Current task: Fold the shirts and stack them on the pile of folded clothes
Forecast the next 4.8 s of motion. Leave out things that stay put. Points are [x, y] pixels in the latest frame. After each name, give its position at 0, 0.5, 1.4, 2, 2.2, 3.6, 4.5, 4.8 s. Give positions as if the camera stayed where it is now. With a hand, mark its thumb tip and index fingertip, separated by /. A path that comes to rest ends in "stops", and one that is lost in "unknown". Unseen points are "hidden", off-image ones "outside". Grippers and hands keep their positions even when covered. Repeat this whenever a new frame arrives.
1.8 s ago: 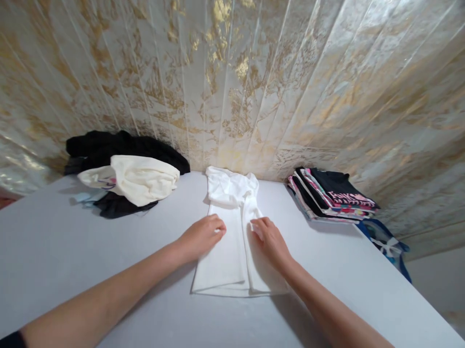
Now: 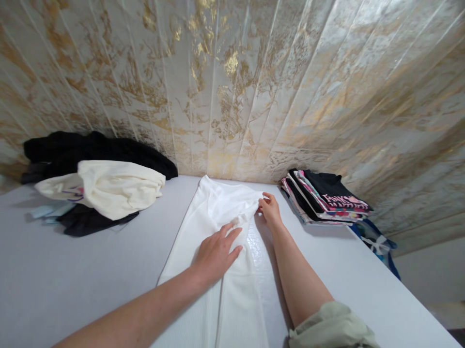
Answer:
white shirt: [221, 251] [220, 254] [221, 253] [221, 251] [220, 252] [222, 252] [219, 263] [223, 262]
right hand: [260, 199]/[262, 194] [244, 210]/[249, 213] [246, 211]/[248, 212] [242, 183]/[240, 184] [254, 193]/[250, 193] [255, 201]/[261, 196] [246, 240]/[250, 239] [266, 244]/[263, 238]

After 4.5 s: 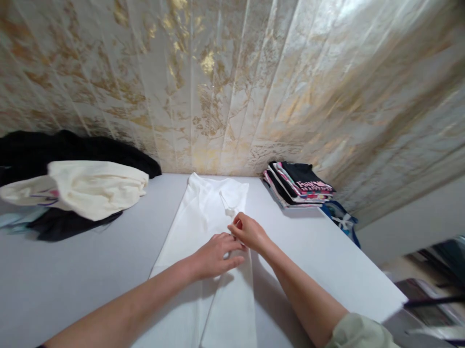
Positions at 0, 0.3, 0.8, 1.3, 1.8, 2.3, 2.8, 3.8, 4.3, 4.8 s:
white shirt: [211, 248] [214, 248] [220, 250] [224, 248] stops
left hand: [247, 260]/[250, 254] [255, 275]/[259, 267] [232, 202]/[231, 199] [245, 204]/[243, 193] [243, 197]/[245, 193] [256, 196]/[255, 197] [254, 195]/[252, 193] [254, 217]/[261, 220] [260, 200]/[253, 199] [251, 195]/[250, 197]
right hand: [234, 227]/[238, 226] [253, 229]/[249, 225] [256, 226]/[259, 219] [267, 220]/[267, 219] [268, 222]/[261, 214] [265, 224]/[261, 219] [265, 225]/[259, 221] [265, 224]/[261, 218] [263, 227]/[263, 224] [257, 226]/[255, 223]

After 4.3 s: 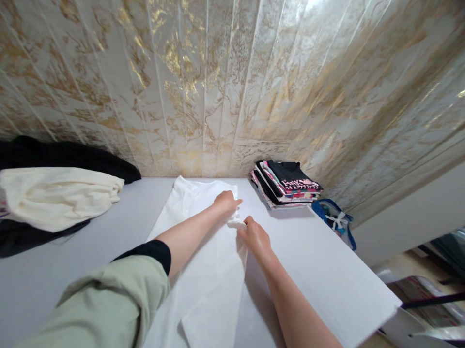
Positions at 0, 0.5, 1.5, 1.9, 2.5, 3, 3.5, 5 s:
white shirt: [203, 254] [203, 254] [188, 259] [186, 265] [178, 277] [173, 284] [172, 277] [186, 246]
left hand: [241, 202]/[235, 200] [233, 197]/[231, 198] [211, 206]/[207, 191] [200, 213]/[207, 201] [198, 227]/[208, 224] [194, 228]/[206, 225] [190, 226]/[199, 230] [177, 245]/[181, 239]
right hand: [243, 230]/[244, 227] [235, 230]/[234, 227] [208, 245]/[200, 233] [227, 230]/[220, 225] [205, 316]/[197, 324] outside outside [191, 187]/[193, 187]

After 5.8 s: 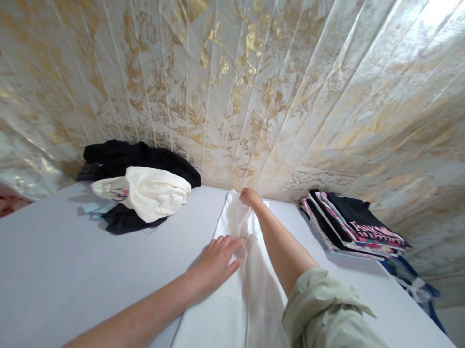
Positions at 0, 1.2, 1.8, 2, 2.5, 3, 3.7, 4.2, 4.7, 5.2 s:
left hand: [239, 261]/[246, 242] [237, 247]/[237, 250] [228, 248]/[233, 247] [224, 241]/[233, 233] [225, 238]/[232, 234] [223, 234]/[225, 231] [226, 236]/[225, 225] [225, 239]/[226, 224] [225, 237]/[224, 219] [226, 236]/[224, 217]
right hand: [243, 201]/[241, 199] [235, 192]/[236, 191] [233, 185]/[232, 186] [231, 184]/[232, 185] [236, 194]/[238, 195] [238, 195]/[242, 193] [238, 205]/[240, 207] [234, 207]/[235, 206] [236, 197]/[238, 194] [235, 190]/[237, 190]

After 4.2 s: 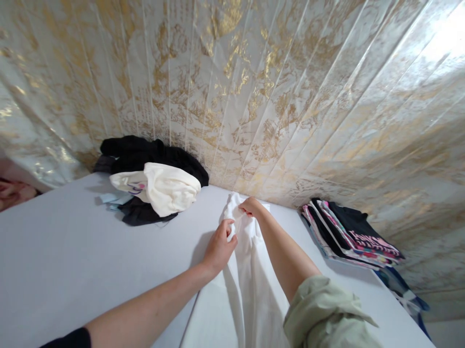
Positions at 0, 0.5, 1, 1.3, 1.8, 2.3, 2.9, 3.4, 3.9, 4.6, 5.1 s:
white shirt: [240, 265] [240, 268] [240, 269] [239, 269] [238, 265] [239, 265] [240, 278] [239, 279] [243, 277] [247, 284] [240, 272]
left hand: [232, 237]/[234, 224] [233, 236]/[232, 218] [234, 234]/[233, 217] [244, 246]/[243, 224] [247, 257]/[256, 253] [238, 245]/[247, 239] [238, 243]/[243, 236] [246, 238]/[246, 237] [242, 244]/[249, 241] [257, 337]/[260, 305] [242, 203]/[249, 201]
right hand: [239, 208]/[241, 208] [242, 199]/[244, 196] [243, 192]/[246, 192] [247, 196]/[247, 197] [245, 206]/[248, 200] [259, 200]/[258, 192] [258, 244]/[251, 238] [258, 244]/[254, 241] [261, 244]/[257, 236] [258, 246]/[250, 236] [244, 249]/[241, 233]

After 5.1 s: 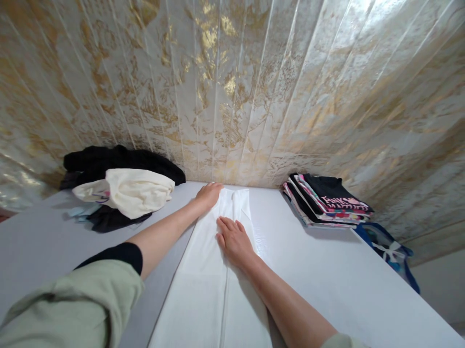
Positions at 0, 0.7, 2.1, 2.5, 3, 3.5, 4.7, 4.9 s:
white shirt: [219, 256] [218, 249] [218, 247] [218, 248] [219, 247] stops
left hand: [217, 192]/[225, 190] [208, 186]/[212, 183] [210, 188]/[216, 179] [210, 190]/[205, 186] [237, 191]/[235, 188] [244, 192]/[239, 194] [240, 192]/[237, 190] [242, 194]/[240, 194]

